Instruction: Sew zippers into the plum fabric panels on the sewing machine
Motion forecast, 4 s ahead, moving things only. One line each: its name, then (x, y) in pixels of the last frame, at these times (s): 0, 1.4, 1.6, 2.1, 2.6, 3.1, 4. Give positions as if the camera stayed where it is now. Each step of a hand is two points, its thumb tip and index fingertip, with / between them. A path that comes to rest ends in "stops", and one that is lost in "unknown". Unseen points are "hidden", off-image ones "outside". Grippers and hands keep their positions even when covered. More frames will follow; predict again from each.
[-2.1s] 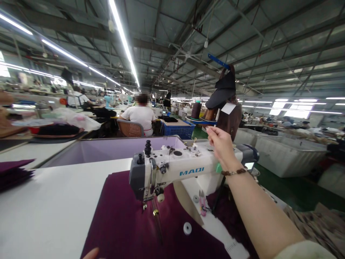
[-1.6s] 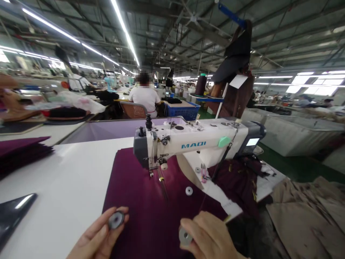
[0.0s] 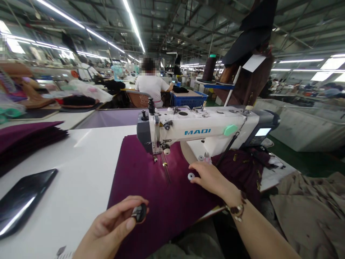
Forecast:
metal bobbin case: (140, 213) (169, 197) (165, 207) (161, 209) (157, 209) (154, 209) (160, 214)
silver bobbin with thread: (191, 176) hidden (165, 203) (161, 204) (157, 204) (155, 205) hidden
left hand: (134, 217)/(137, 203) (170, 203)/(175, 191) (164, 211)/(165, 203) (160, 213)/(160, 203) (155, 212)/(156, 201) (157, 220)/(156, 201) (161, 218)/(160, 204)
right hand: (193, 179)/(189, 171) (184, 199)/(172, 183) (182, 196)/(173, 189) (169, 222)/(168, 217) (174, 210)/(172, 218) (172, 218)/(169, 226) (174, 222)/(171, 235)

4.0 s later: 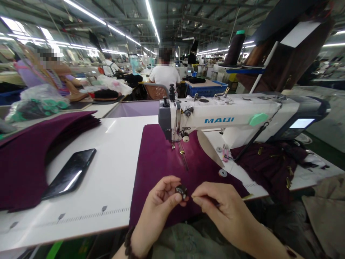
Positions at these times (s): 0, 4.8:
right hand: (195, 200)/(193, 210) (226, 174)/(220, 162)

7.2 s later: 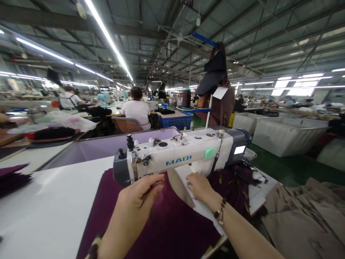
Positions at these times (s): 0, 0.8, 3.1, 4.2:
silver bobbin: hidden hidden (167, 191) (156, 186)
pink thread snips: (195, 188) (195, 188) (189, 183) (191, 151)
left hand: (159, 185)/(164, 179) (160, 189)/(167, 184) (167, 195)/(173, 185) (158, 187)/(164, 178)
right hand: (190, 185)/(187, 183) (186, 135)/(183, 132) (195, 182)/(194, 189) (190, 153)/(189, 154)

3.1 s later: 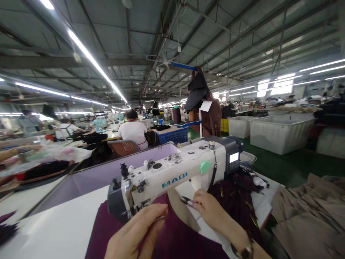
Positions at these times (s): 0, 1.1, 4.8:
silver bobbin: (160, 218) (148, 215) hidden
pink thread snips: (190, 202) (185, 168) (196, 206)
left hand: (160, 223)/(166, 211) (151, 216)/(156, 204) outside
right hand: (195, 200)/(195, 208) (183, 171)/(183, 172) (175, 251)/(172, 249)

